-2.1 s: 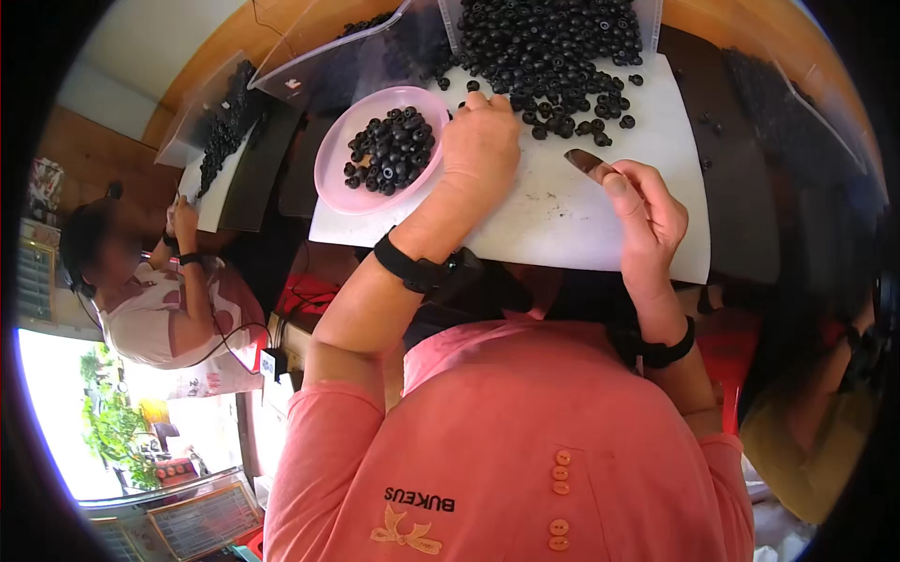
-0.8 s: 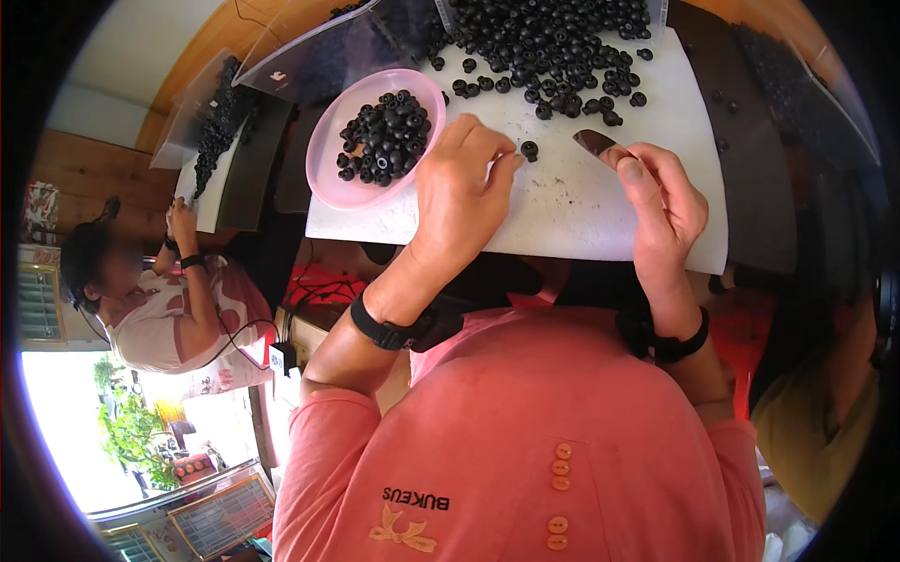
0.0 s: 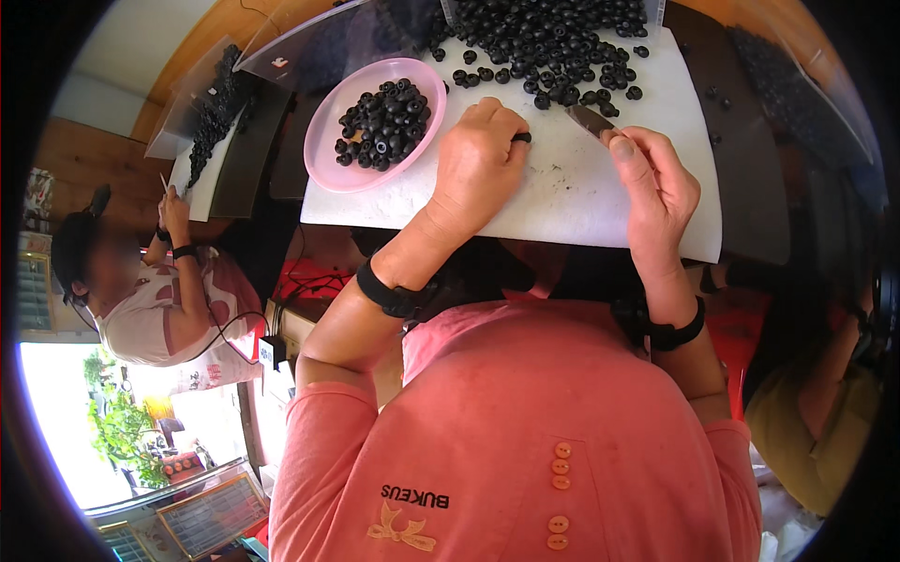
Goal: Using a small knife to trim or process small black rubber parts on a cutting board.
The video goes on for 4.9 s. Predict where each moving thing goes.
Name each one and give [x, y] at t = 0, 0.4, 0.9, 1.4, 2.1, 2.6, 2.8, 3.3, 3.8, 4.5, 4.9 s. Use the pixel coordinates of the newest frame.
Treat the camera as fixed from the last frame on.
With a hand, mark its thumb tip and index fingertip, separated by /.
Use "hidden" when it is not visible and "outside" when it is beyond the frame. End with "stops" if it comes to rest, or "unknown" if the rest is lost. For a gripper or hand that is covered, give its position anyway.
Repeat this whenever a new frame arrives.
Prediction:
small knife: [592, 122] [596, 121] [592, 127] [581, 128] [557, 138] [548, 137] [546, 139] [543, 144] stops
small black rubber part: [522, 138] [525, 142] [525, 145] [539, 135] [535, 149] [531, 154] [535, 153] [531, 158] [529, 158] [526, 152] [521, 157]
left hand: [521, 145]/[521, 127] [502, 156]/[503, 137] [515, 157]/[514, 139] [536, 143]/[539, 129] [521, 146]/[532, 143] [520, 151]/[531, 146] [523, 149]/[531, 147] [517, 150]/[530, 145] [521, 151]/[541, 127] [515, 146]/[537, 124] [512, 153]/[533, 131]
right hand: [616, 140]/[613, 139] [614, 139]/[615, 139] [612, 140]/[613, 140] [604, 136]/[608, 141] [577, 150]/[595, 151] [573, 148]/[589, 157] [569, 149]/[585, 161] stops

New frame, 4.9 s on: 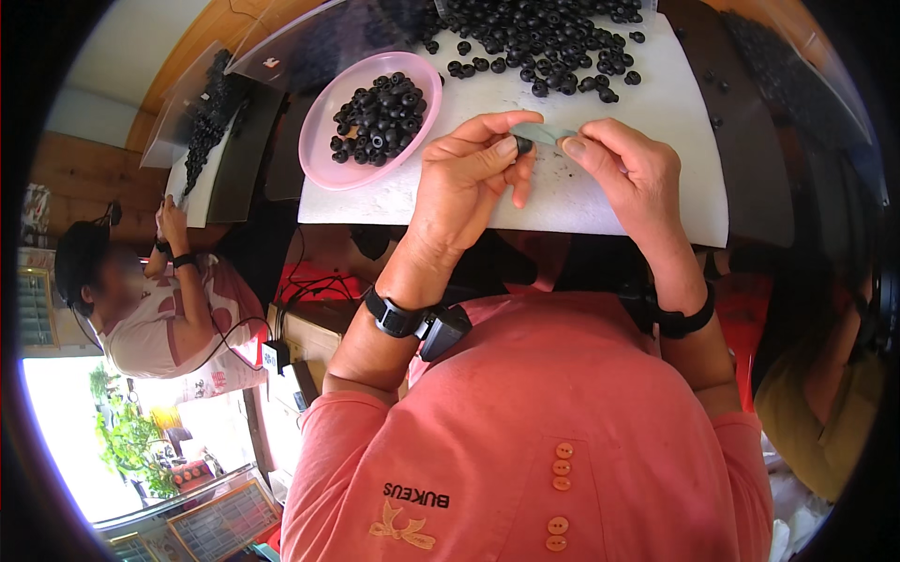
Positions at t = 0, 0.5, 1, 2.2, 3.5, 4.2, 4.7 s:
small knife: [544, 135] [543, 143] [555, 146] [557, 149] [587, 118] [603, 120] [556, 120]
small black rubber part: hidden hidden hidden hidden [512, 144] [528, 140] [539, 138]
left hand: [512, 141]/[533, 118] [510, 141]/[533, 124] [429, 121]/[422, 107] [521, 90]/[489, 50] [454, 124]/[446, 109] [528, 156]/[524, 146] [528, 138]/[537, 131]
right hand: [570, 140]/[586, 154] [569, 146]/[587, 155] [578, 149]/[587, 149] [584, 155]/[595, 150] [609, 134]/[610, 128] [623, 142]/[623, 135] [581, 131]/[593, 137]

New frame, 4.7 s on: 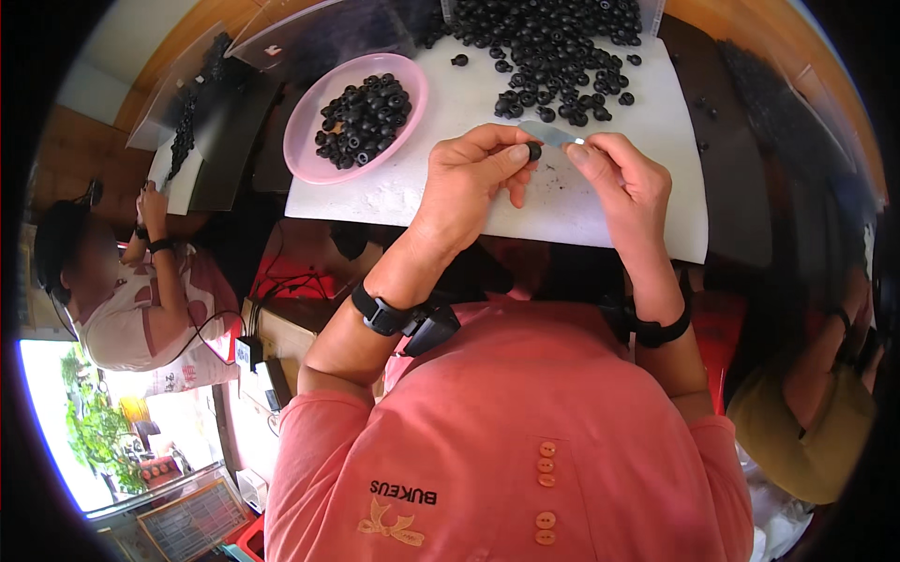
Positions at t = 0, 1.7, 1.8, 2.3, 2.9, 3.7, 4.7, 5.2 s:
small knife: [551, 135] [539, 151] [540, 147] [584, 130] [582, 126] [549, 134] [543, 137] [541, 140]
small black rubber part: hidden hidden hidden hidden [508, 111] [533, 147] stops
left hand: [522, 150]/[532, 144] [533, 151]/[554, 133] [532, 150]/[553, 133] [406, 112]/[410, 94] [502, 120]/[504, 106] [519, 142]/[531, 144] [520, 143]/[529, 143] [527, 147]/[545, 124]
right hand: [574, 147]/[585, 153] [568, 152]/[580, 169] [570, 154]/[579, 166] [605, 147]/[603, 152] [605, 145]/[603, 154] [575, 147]/[586, 161] [570, 146]/[583, 165] [569, 149]/[585, 169]

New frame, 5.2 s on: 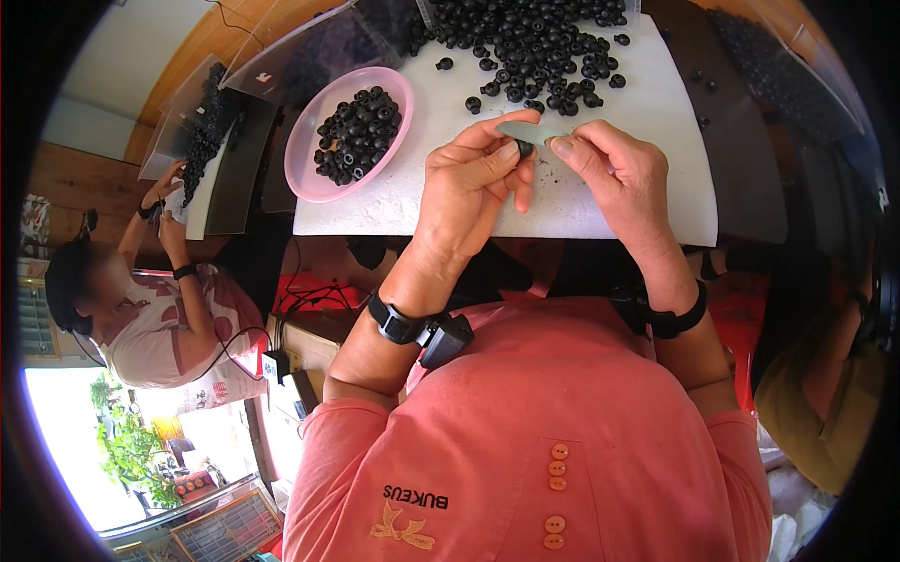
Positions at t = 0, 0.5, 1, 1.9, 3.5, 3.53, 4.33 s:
small knife: [530, 133] [530, 137] [529, 139] [527, 142] [561, 126] [561, 126] [544, 113]
small black rubber part: [472, 104] [472, 104] [472, 104] [472, 104] [472, 104] [472, 104] [516, 123]
left hand: [515, 143]/[532, 117] [509, 145]/[530, 122] [508, 147]/[529, 127] [507, 141]/[531, 125] [446, 122]/[442, 110] [456, 118]/[451, 106] [513, 126]/[513, 127]
right hand: [559, 140]/[579, 158] [556, 143]/[582, 162] [555, 144]/[581, 163] [555, 147]/[580, 164] [590, 141]/[595, 150] [590, 141]/[594, 150] [572, 127]/[587, 148]

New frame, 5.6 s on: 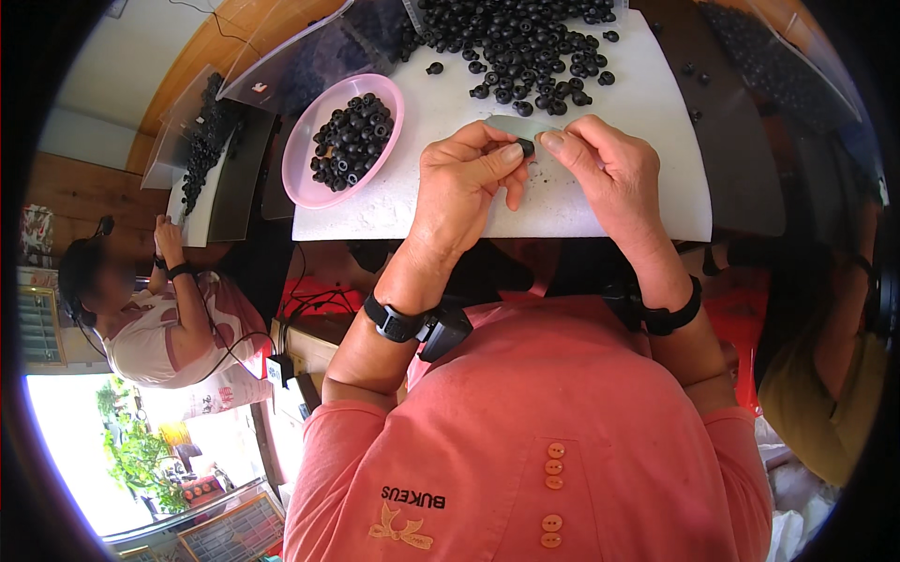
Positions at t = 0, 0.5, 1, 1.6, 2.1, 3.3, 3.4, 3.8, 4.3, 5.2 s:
small knife: [522, 126] [519, 130] [517, 137] [536, 123] [549, 123] [527, 113] [525, 117] [521, 126] [522, 128] [523, 135]
small black rubber part: [525, 146] [520, 149] [520, 152] [469, 138] hidden hidden hidden hidden hidden hidden
small black rubber part: [435, 67] [435, 67] [435, 67] [435, 67] hidden [528, 136] [529, 138] [527, 145] [525, 146] [528, 152]
left hand: [511, 146]/[523, 142] [511, 145]/[525, 138] [515, 151]/[529, 122] [456, 142]/[464, 116] [433, 87]/[438, 78] [516, 140]/[524, 132] [518, 142]/[527, 136] [518, 143]/[527, 143] [520, 145]/[536, 119] [521, 145]/[535, 121]
right hand: [549, 136]/[571, 156] [547, 137]/[571, 158] [546, 142]/[574, 162] [562, 134]/[575, 150] [578, 135]/[583, 146] [557, 127]/[580, 151] [555, 128]/[578, 151] [553, 134]/[574, 154] stops

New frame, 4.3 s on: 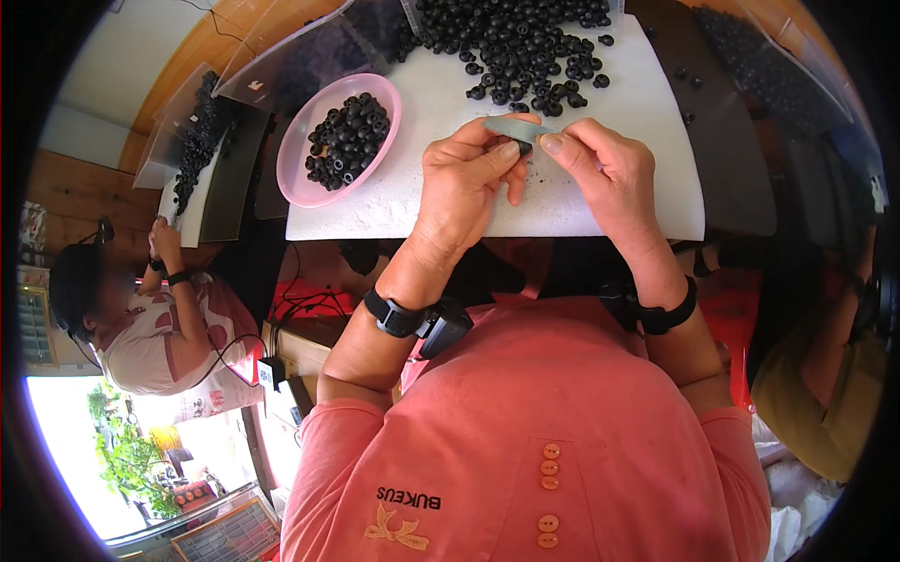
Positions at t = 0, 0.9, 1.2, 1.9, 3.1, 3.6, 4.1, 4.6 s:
small knife: [519, 129] [519, 136] [519, 135] [544, 125] [576, 104] [528, 112] [518, 126] [517, 127]
small black rubber part: [522, 146] [523, 152] [524, 152] [389, 142] hidden hidden hidden hidden
small black rubber part: hidden hidden hidden hidden [468, 77] [495, 140] [519, 143] [518, 145]
left hand: [516, 145]/[533, 120] [518, 146]/[531, 122] [518, 145]/[533, 124] [393, 153]/[401, 129] [469, 81]/[465, 72] [495, 150]/[502, 136] [506, 143]/[519, 142] [506, 144]/[520, 139]
right hand: [547, 137]/[568, 157] [547, 140]/[570, 161] [547, 140]/[571, 160] [570, 135]/[575, 147] [601, 130]/[594, 137] [558, 126]/[574, 146] [549, 134]/[576, 156] [548, 135]/[572, 157]

